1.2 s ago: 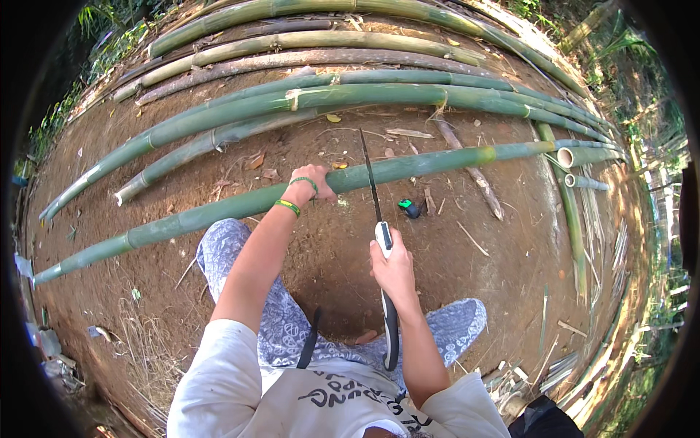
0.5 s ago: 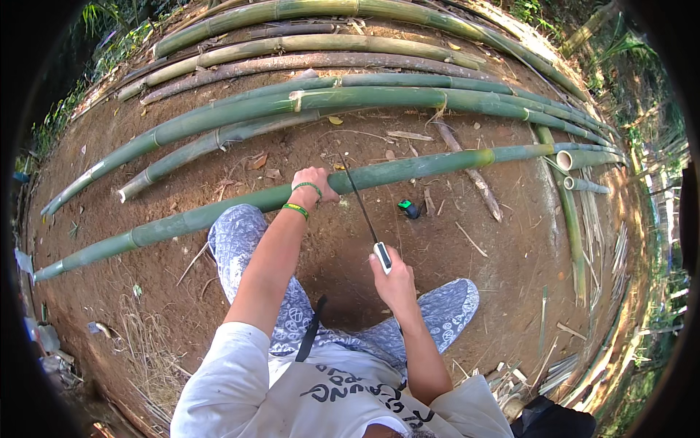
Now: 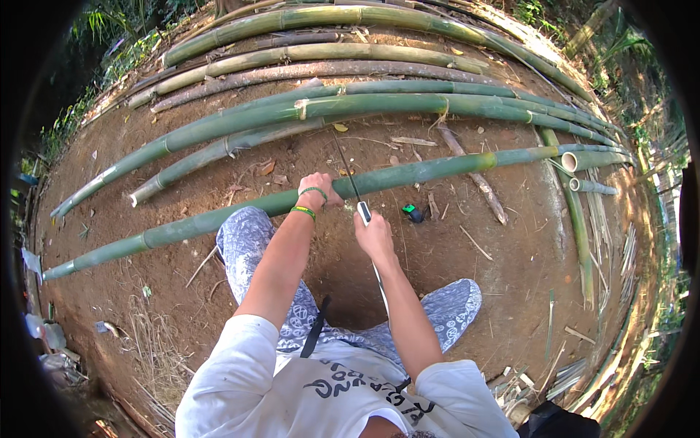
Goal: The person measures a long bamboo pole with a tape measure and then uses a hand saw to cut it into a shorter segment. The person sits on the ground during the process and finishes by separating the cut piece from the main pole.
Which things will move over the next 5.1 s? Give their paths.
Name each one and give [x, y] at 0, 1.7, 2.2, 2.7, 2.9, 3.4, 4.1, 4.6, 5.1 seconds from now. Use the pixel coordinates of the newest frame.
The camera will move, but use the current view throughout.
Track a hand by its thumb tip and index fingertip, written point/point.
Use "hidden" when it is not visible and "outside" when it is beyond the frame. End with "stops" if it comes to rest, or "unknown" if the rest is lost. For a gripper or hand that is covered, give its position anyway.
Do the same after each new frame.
hand saw with black and white handle: [364, 212] [370, 252] [376, 265] [369, 212] [366, 241] [376, 268] [370, 215] [369, 257] [382, 279]
right hand: [356, 218]/[366, 225] [361, 247]/[369, 255] [368, 258]/[377, 264] [362, 218]/[369, 227] [362, 246]/[369, 252] [364, 258]/[372, 265] [359, 226]/[369, 234] [367, 260]/[374, 267] [368, 265]/[375, 269]

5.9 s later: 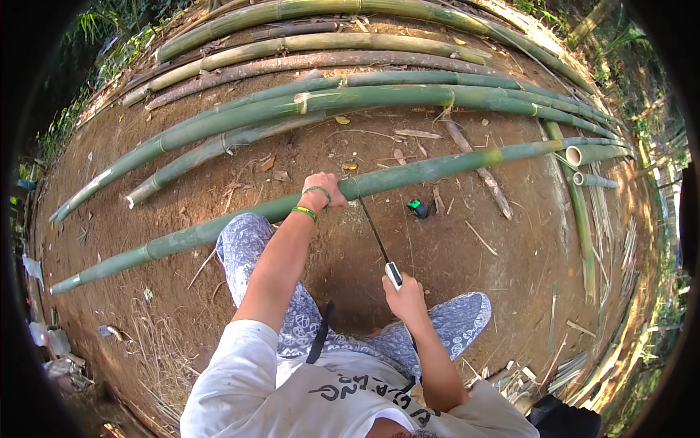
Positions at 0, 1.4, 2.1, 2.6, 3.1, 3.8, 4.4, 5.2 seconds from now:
hand saw with black and white handle: [394, 274] [376, 206] [385, 212] [380, 234] [382, 243] [381, 237] [388, 252] [376, 223]
long green bamboo pole: [413, 173] [426, 171] [430, 172] [414, 171] stops
right hand: [380, 265]/[388, 270] [374, 221]/[382, 230] [378, 226]/[385, 235] [376, 239]/[384, 249] [372, 240]/[379, 245] [375, 238]/[384, 243] stops

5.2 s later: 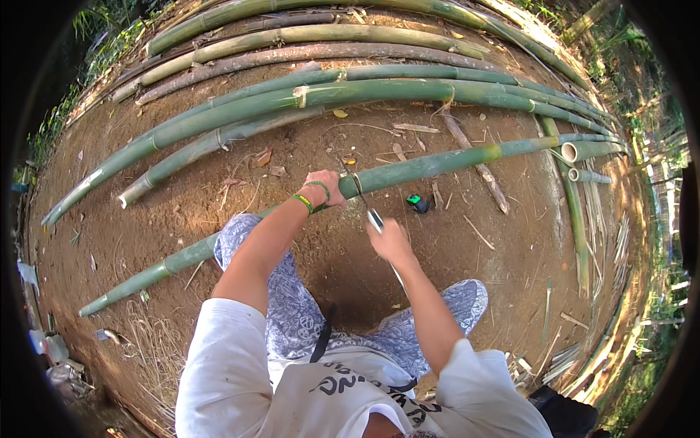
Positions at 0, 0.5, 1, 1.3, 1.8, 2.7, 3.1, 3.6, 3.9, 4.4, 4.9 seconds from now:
hand saw with black and white handle: [375, 220] [377, 206] [385, 245] [383, 245] [371, 209] [367, 215] [371, 219] [388, 250] [376, 213] [387, 251] [377, 206]
long green bamboo pole: [413, 169] [425, 171] [417, 167] [413, 167] [417, 166] [422, 165] [420, 164] [412, 165] [420, 167] [412, 167] [428, 168]
left hand: [343, 206]/[332, 188] [347, 206]/[334, 188] [343, 205]/[330, 185] [341, 208]/[328, 190] [344, 206]/[330, 186] [244, 224]/[222, 195] [321, 215]/[302, 177] [330, 210]/[322, 182] [335, 209]/[329, 183] [331, 209]/[324, 183] [338, 209]/[332, 182]
right hand: [373, 233]/[382, 236] [370, 218]/[378, 223] [372, 234]/[380, 236] [376, 239]/[383, 241] [368, 221]/[377, 225] [360, 222]/[369, 228] [364, 224]/[372, 230] [377, 248]/[386, 252] [371, 227]/[379, 233] [376, 242]/[385, 248] [371, 220]/[379, 226]

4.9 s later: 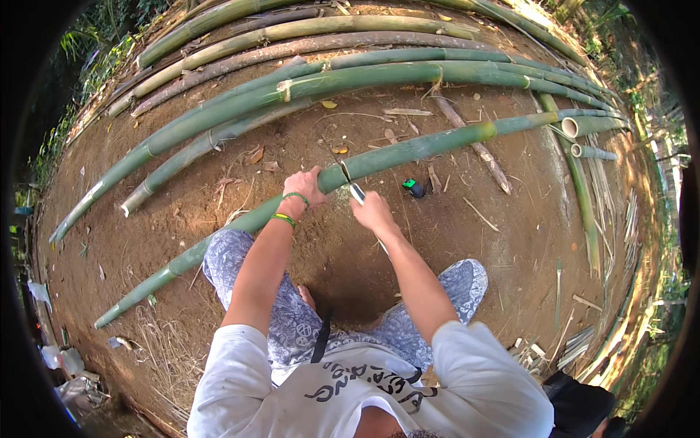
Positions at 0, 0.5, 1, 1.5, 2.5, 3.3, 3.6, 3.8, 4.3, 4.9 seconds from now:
hand saw with black and white handle: [358, 194] [358, 220] [365, 232] [355, 195] [379, 262] [349, 200] [376, 250] [355, 197] [352, 191] [389, 267]
long green bamboo pole: [407, 150] [392, 151] [392, 150] [408, 150] [397, 149] [410, 148] [394, 151] [407, 151] [403, 150] [397, 149]
right hand: [353, 209]/[362, 214] [356, 228]/[365, 230] [359, 232]/[367, 234] [350, 207]/[359, 211] [370, 264]/[383, 265] [346, 210]/[354, 215] [368, 250]/[377, 254] [348, 208]/[357, 214] [346, 204]/[354, 209] [378, 270]/[388, 272]

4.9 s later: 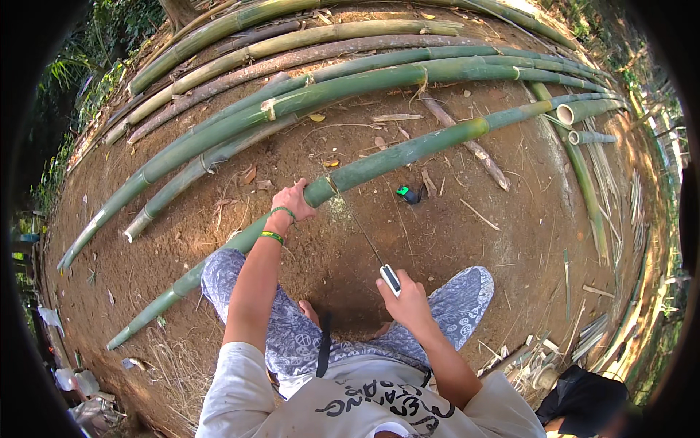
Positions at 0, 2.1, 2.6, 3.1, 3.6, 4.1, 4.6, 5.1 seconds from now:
hand saw with black and white handle: [390, 279] [454, 224] [442, 230] stops
long green bamboo pole: [398, 155] [420, 146] stops
shorter green bamboo segment: hidden [259, 264] [261, 261] [260, 259] [265, 264] [280, 273] [264, 268] [200, 298]
left hand: [314, 213]/[306, 185] [335, 248]/[322, 219] [333, 253]/[319, 217] [332, 251]/[320, 215] [343, 267]/[324, 224] [365, 293]/[339, 255] [354, 260]/[326, 232] [348, 217]/[330, 184]
right hand: [381, 282]/[392, 283] [443, 230]/[465, 222] [362, 243]/[371, 231] [348, 231]/[362, 214] [361, 264]/[375, 246] [375, 261]/[400, 241] stops

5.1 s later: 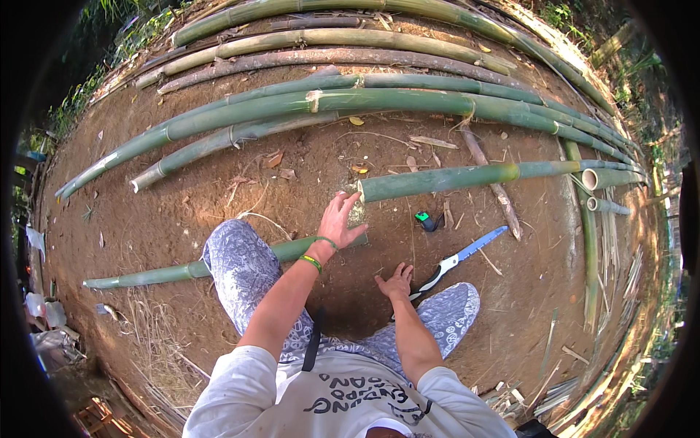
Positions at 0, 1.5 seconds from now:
left hand: [364, 228]/[355, 192] [339, 219]/[341, 190]

